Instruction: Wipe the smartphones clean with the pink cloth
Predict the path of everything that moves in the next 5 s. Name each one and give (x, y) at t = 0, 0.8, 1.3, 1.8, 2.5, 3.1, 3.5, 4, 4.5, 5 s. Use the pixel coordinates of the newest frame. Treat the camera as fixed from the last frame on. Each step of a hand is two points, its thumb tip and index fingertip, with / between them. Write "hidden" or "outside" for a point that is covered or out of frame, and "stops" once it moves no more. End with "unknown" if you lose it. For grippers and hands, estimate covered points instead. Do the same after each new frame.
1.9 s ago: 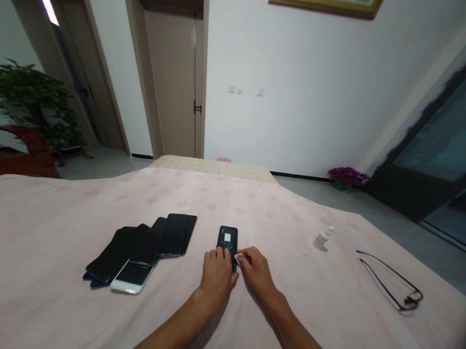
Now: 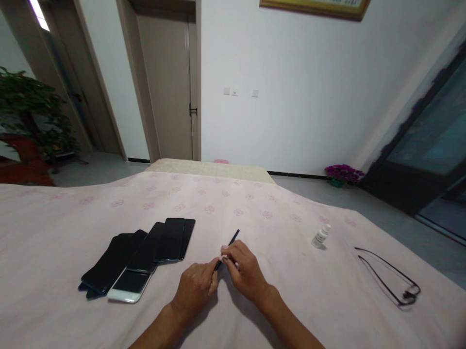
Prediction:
dark blue smartphone with white sticker: (226, 252) (224, 254) (224, 251) (225, 252) (217, 253) (215, 247) (218, 245) (217, 243) (213, 243) (216, 244)
small pink cloth: (224, 255) (237, 232) (238, 234) (237, 235) (236, 236) (229, 242) (230, 237) (228, 240) (225, 246) (235, 245)
left hand: (213, 271)/(220, 260) (210, 269)/(218, 259) (210, 268)/(217, 258) (211, 269)/(218, 258) (202, 254)/(209, 260) (204, 252)/(209, 250) (207, 255)/(211, 251) (209, 255)/(212, 248) (206, 249)/(209, 242) (208, 252)/(208, 241)
right hand: (228, 255)/(222, 256) (238, 229)/(235, 228) (237, 229)/(235, 233) unknown

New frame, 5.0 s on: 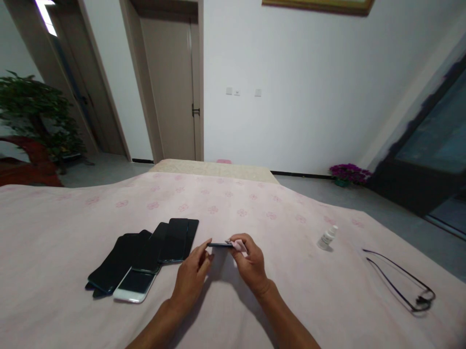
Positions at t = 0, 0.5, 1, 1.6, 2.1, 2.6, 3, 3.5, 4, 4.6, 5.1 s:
dark blue smartphone with white sticker: (221, 245) (218, 249) (223, 248) (222, 254) (219, 255) (220, 253) (220, 254) (221, 254) (221, 253) (221, 258) (221, 260)
small pink cloth: (240, 246) (246, 234) (240, 231) (237, 238) (229, 245) (220, 253) (222, 250) (234, 239) (230, 237) (230, 237) (226, 239)
left hand: (212, 253)/(212, 241) (214, 258)/(216, 256) (214, 261)/(218, 254) (217, 261)/(220, 253) (215, 262)/(216, 258) (216, 262)/(217, 258) (216, 262)/(216, 258) (217, 262)/(217, 259) (216, 261)/(218, 257) (213, 265)/(215, 246) (218, 274)/(215, 256)
right hand: (231, 245)/(230, 242) (237, 235)/(238, 228) (242, 232)/(237, 228) (238, 239)/(233, 235) (233, 246)/(226, 240) (227, 253)/(218, 246) (229, 250)/(221, 244) (237, 241)/(230, 234) (233, 244)/(226, 236) (233, 241)/(226, 235) (230, 240)/(223, 239)

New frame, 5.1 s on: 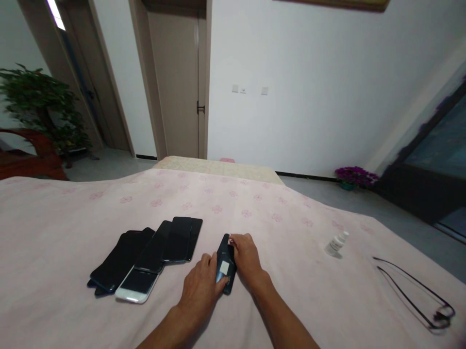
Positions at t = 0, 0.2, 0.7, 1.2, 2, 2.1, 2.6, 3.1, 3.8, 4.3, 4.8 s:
dark blue smartphone with white sticker: (226, 263) (226, 262) (226, 262) (226, 262) (226, 262) (226, 262) (227, 261) (227, 261) (227, 261) (226, 259) (227, 248)
small pink cloth: (231, 240) (226, 241) (228, 238) (229, 238) (223, 241) (226, 243) (231, 251) (231, 246) (234, 251) (235, 258) (236, 264)
left hand: (222, 277)/(219, 258) (226, 289)/(221, 260) (222, 292)/(222, 261) (223, 292)/(222, 260) (223, 291)/(221, 259) (223, 290)/(221, 260) (224, 290)/(222, 259) (224, 289)/(222, 258) (224, 288)/(221, 259) (223, 287)/(221, 259) (229, 272)/(220, 253)
right hand: (235, 242)/(228, 240) (230, 243)/(223, 243) (232, 240)/(225, 239) (234, 240)/(227, 240) (229, 245)/(222, 244) (229, 247)/(222, 246) (237, 254)/(228, 256) (237, 249)/(229, 249) (240, 253)/(232, 254) (241, 260)/(234, 263) (243, 267)/(234, 268)

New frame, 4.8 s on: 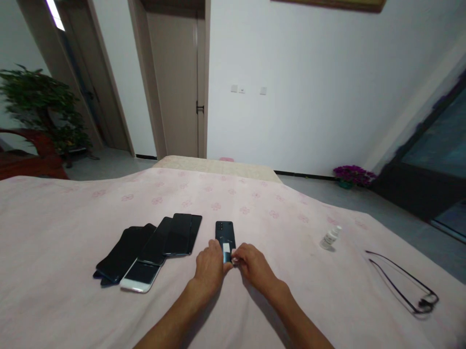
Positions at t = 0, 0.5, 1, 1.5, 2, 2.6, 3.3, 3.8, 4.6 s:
dark blue smartphone with white sticker: (226, 242) (227, 244) (228, 243) (228, 251) (226, 254) (226, 253) (229, 246) (228, 250) (226, 246)
small pink cloth: (234, 257) (236, 262) (239, 244) (243, 253) (244, 243) (246, 245) (237, 238) (238, 237) (235, 231)
left hand: (228, 264)/(219, 247) (219, 237)/(237, 229) (213, 243)/(224, 227) (213, 260)/(212, 245) (215, 273)/(215, 250) (215, 272)/(214, 254) (216, 259)/(215, 260) (216, 260)/(217, 260) (214, 257)/(215, 255)
right hand: (241, 259)/(233, 261) (242, 266)/(234, 263) (244, 245)/(239, 246) (249, 254)/(240, 253) (250, 247)/(241, 243) (250, 248)/(243, 245) (242, 248)/(233, 239) (242, 245)/(234, 235) (240, 238)/(231, 230)

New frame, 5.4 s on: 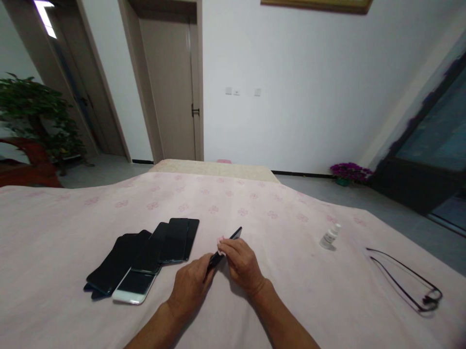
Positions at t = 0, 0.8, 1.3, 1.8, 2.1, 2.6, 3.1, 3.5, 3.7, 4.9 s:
dark blue smartphone with white sticker: (224, 250) (213, 255) (216, 259) (225, 261) (225, 262) (226, 261) (226, 261) (226, 260) (227, 253) (228, 251)
small pink cloth: (221, 247) (231, 248) (234, 250) (231, 246) (229, 251) (226, 239) (224, 236) (223, 242) (232, 236) (233, 234)
left hand: (213, 266)/(215, 258) (197, 245)/(194, 238) (214, 256)/(209, 236) (220, 255)/(222, 240) (219, 288)/(226, 261) (216, 288)/(222, 264) (216, 287)/(222, 264) (217, 284)/(223, 262) (220, 276)/(224, 256) (222, 272)/(226, 255)
right hand: (231, 253)/(218, 244) (227, 250)/(225, 248) (226, 249)/(226, 255) (235, 248)/(227, 242) (234, 254)/(224, 251) (230, 239)/(223, 238) (229, 236)/(223, 237) (229, 244)/(219, 242) (237, 237)/(229, 233) (238, 234)/(231, 233)

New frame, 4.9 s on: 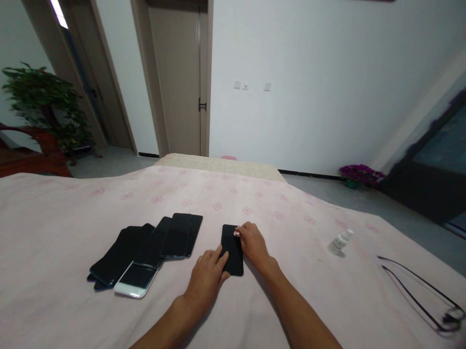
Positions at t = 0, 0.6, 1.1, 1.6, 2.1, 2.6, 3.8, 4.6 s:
small pink cloth: (237, 233) (233, 234) (228, 244) (227, 248) (231, 246) (230, 244) (229, 253) (237, 246)
right hand: (242, 233)/(234, 232) (237, 234)/(230, 233) (234, 244)/(225, 243) (233, 250)/(224, 248) (238, 249)/(229, 245) (236, 248)/(228, 244) (237, 255)/(227, 256) (241, 248)/(234, 246)

